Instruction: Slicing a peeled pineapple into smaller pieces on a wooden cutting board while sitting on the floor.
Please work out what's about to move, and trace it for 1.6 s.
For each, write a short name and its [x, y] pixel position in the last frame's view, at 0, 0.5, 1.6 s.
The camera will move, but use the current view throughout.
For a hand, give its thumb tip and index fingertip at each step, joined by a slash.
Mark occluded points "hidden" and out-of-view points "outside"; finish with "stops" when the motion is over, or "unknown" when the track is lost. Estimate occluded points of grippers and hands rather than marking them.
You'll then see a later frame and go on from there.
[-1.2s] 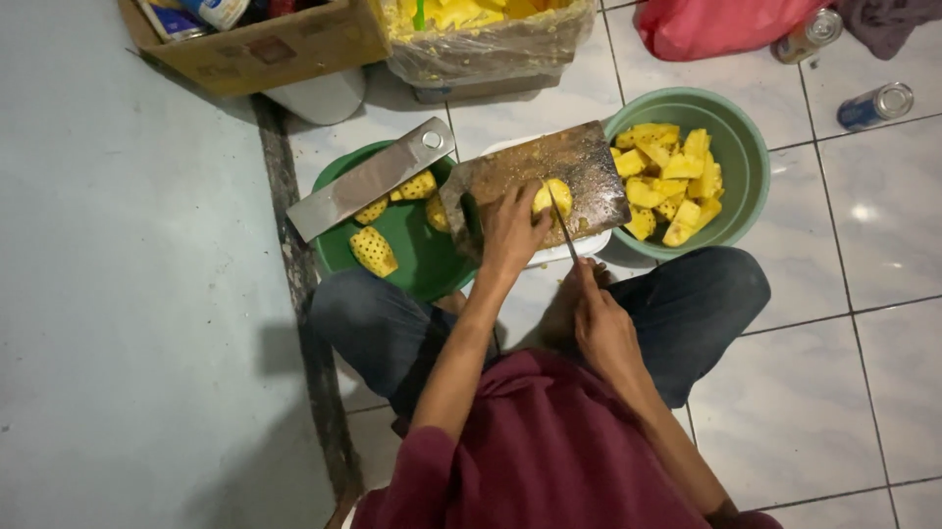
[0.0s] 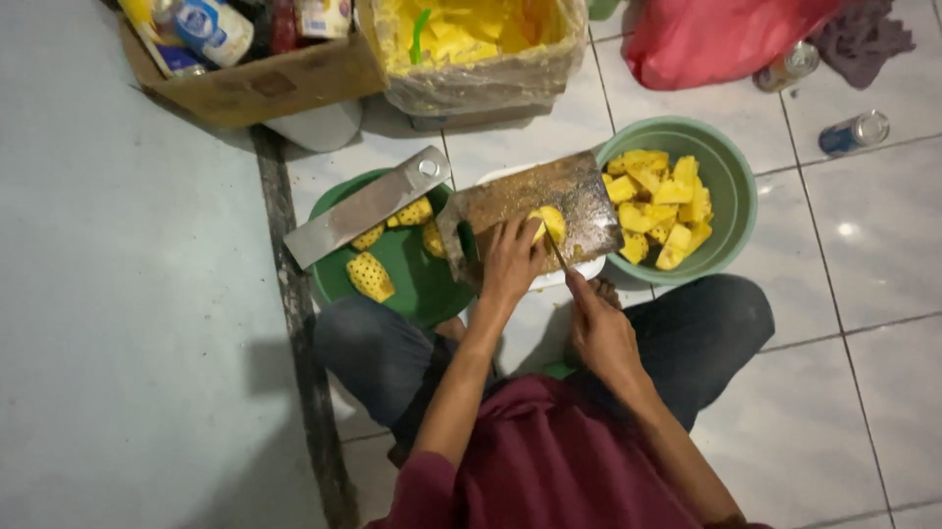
right hand: [578, 309]/[570, 271] [566, 310]/[561, 276] [587, 336]/[581, 294]

